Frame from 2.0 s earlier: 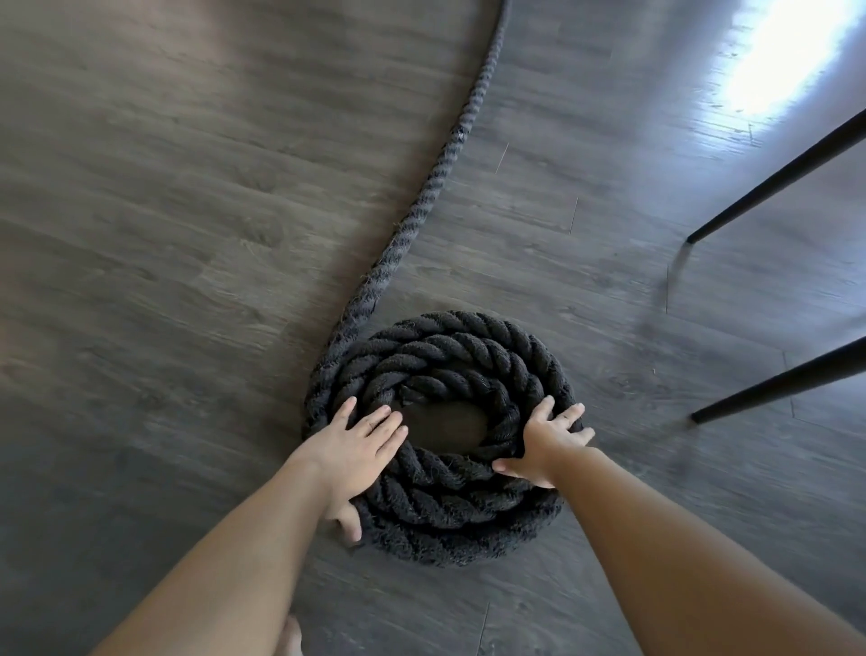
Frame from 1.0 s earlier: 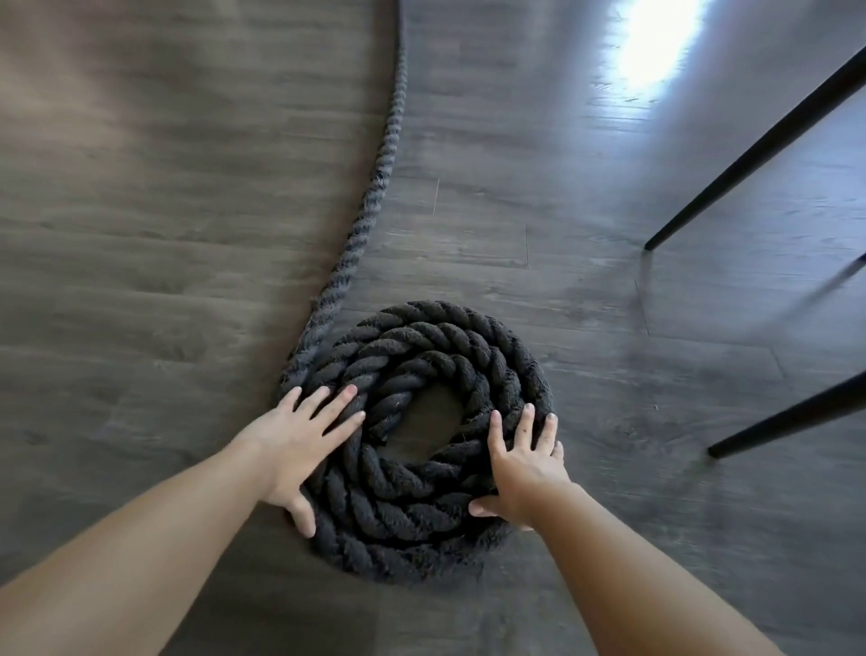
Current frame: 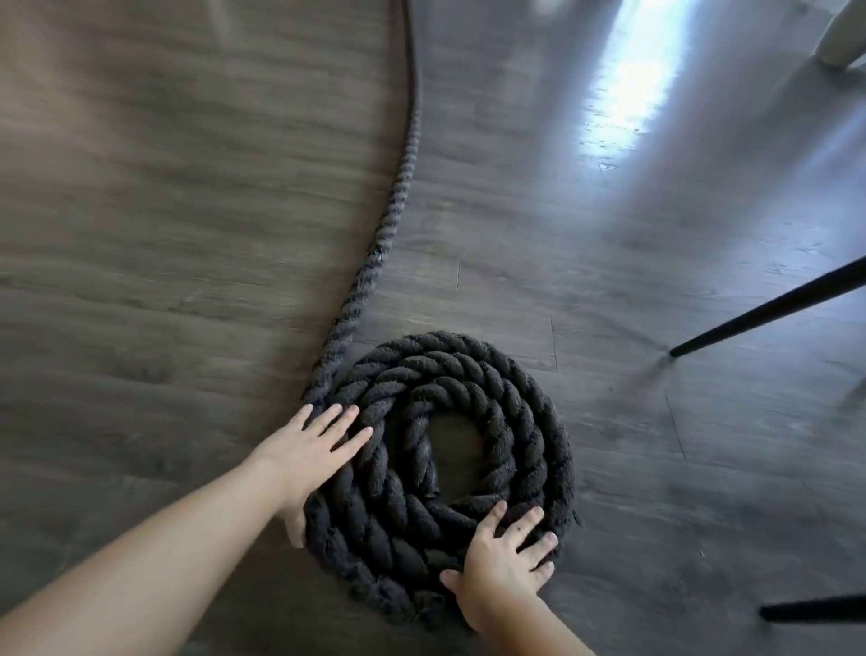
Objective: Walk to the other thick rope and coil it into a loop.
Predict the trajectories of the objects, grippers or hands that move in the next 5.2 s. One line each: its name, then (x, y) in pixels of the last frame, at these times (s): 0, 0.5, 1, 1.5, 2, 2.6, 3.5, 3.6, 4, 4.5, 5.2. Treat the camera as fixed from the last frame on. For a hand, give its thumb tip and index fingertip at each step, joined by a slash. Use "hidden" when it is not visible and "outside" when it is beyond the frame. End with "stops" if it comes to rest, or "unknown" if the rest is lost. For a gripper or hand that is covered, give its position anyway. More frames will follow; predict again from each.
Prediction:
thick black battle rope: (441, 471) (440, 398) (441, 327) (449, 302) (440, 287) (436, 270) (413, 208) (412, 199) (419, 197) (420, 170) (426, 140)
left hand: (296, 538)/(366, 419) (396, 503)/(373, 395) (481, 419)/(412, 359) (396, 379)/(394, 316) (384, 362)/(413, 275) (417, 340)/(410, 278) (390, 263)/(396, 207) (401, 256)/(402, 208) (341, 219)/(380, 176) (393, 215)/(387, 167) (408, 171)/(405, 156)
right hand: (444, 557)/(505, 497) (497, 459)/(519, 409) (460, 357)/(525, 327) (469, 335)/(521, 304) (469, 309)/(511, 271) (447, 294)/(506, 278) (435, 237)/(481, 233) (419, 230)/(472, 232) (418, 234)/(470, 223) (448, 198)/(483, 185) (449, 163)/(493, 151)

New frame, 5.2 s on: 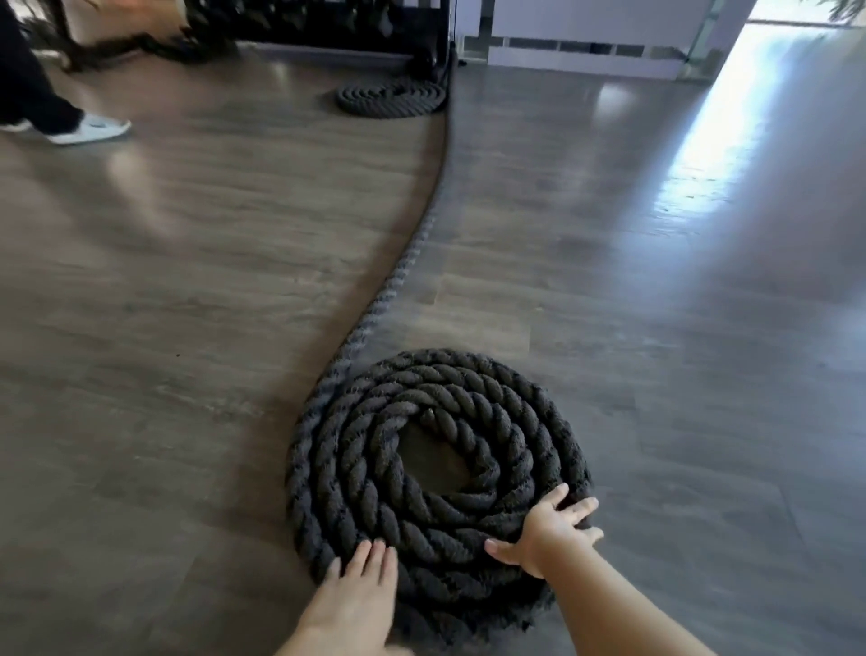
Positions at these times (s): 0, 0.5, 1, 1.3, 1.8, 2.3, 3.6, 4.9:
thick black battle rope: (440, 480) (436, 458) (435, 456) (437, 430) (432, 399) (420, 384) (444, 317) (455, 261)
left hand: (391, 602)/(394, 529) (378, 579)/(381, 464) (396, 583)/(368, 461) (429, 554)/(379, 450) (307, 491)/(368, 400) (350, 471)/(385, 382) (396, 372)/(426, 315) (453, 302)/(460, 295)
right hand: (482, 541)/(570, 488) (494, 504)/(564, 444) (497, 492)/(561, 441) (440, 504)/(528, 472) (452, 471)/(512, 419) (460, 456)/(511, 400) (476, 318)/(524, 310) (481, 257)/(525, 255)

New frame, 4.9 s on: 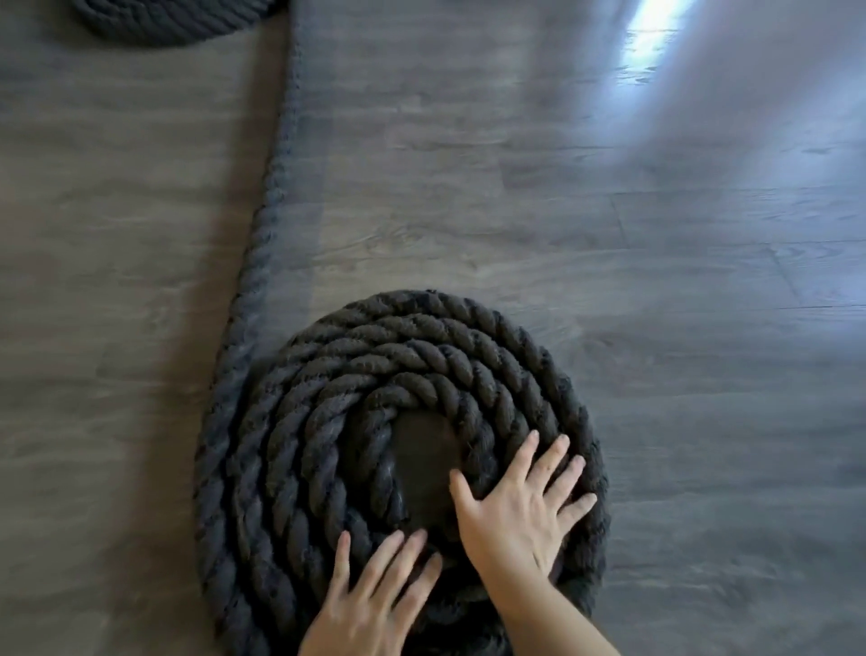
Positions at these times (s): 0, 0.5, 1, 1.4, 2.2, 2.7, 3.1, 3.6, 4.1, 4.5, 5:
thick black battle rope: (406, 476) (400, 461) (395, 467) (388, 446) (393, 315) (399, 299) (401, 261) (401, 230) (389, 180) (385, 169) (372, 144)
left hand: (429, 624)/(434, 564) (286, 595)/(357, 495) (281, 629)/(368, 492) (299, 626)/(359, 469) (454, 462)/(412, 342) (339, 431)/(354, 306) (391, 382)/(361, 279) (334, 345)/(380, 254) (399, 290)/(396, 206) (280, 260)/(329, 183) (318, 243)/(318, 173)
right hand: (458, 467)/(544, 432) (458, 465)/(536, 424) (408, 531)/(537, 518) (415, 494)/(529, 452) (432, 368)/(539, 356) (434, 351)/(531, 320) (449, 302)/(523, 256) (463, 252)/(516, 202) (399, 208)/(475, 190) (399, 197)/(473, 170) (387, 186)/(455, 171)

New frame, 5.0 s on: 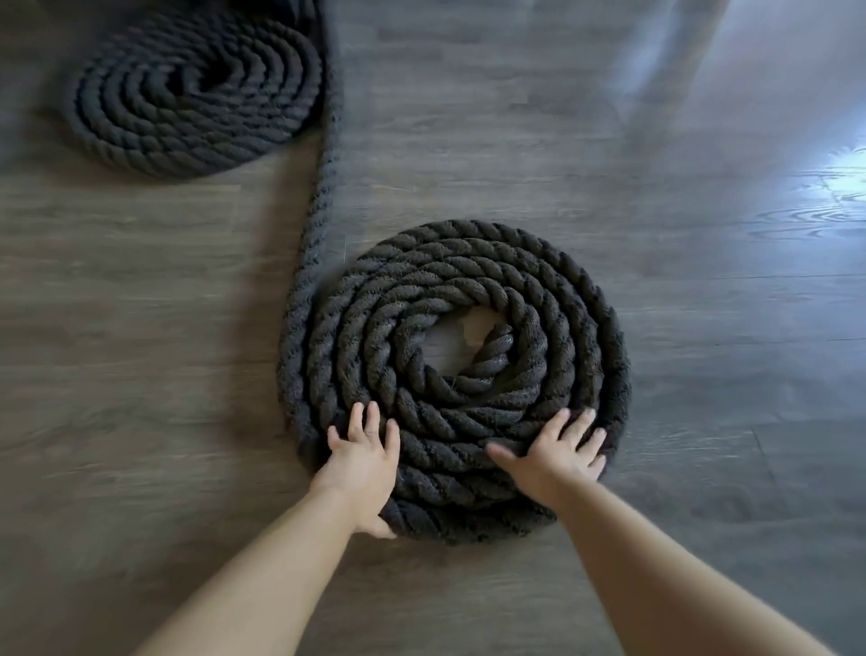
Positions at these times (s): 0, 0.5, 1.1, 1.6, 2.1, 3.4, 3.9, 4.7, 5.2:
thick black battle rope: (457, 372) (456, 327) (461, 285) (454, 225) (461, 183) (448, 132) (447, 118) (441, 69) (434, 43)
left hand: (396, 528)/(389, 412) (359, 457)/(394, 354) (421, 408)/(405, 318) (486, 340)/(435, 275) (453, 287)/(439, 226) (433, 211)/(446, 162) (417, 199)/(419, 141) (404, 143)/(405, 90) (434, 122)/(418, 76)
right hand: (482, 442)/(564, 405) (496, 411)/(552, 342) (465, 376)/(540, 333) (510, 296)/(547, 238) (507, 262)/(535, 206) (483, 189)/(519, 142) (504, 147)/(530, 101) (492, 114)/(514, 78) (446, 96)/(490, 71)

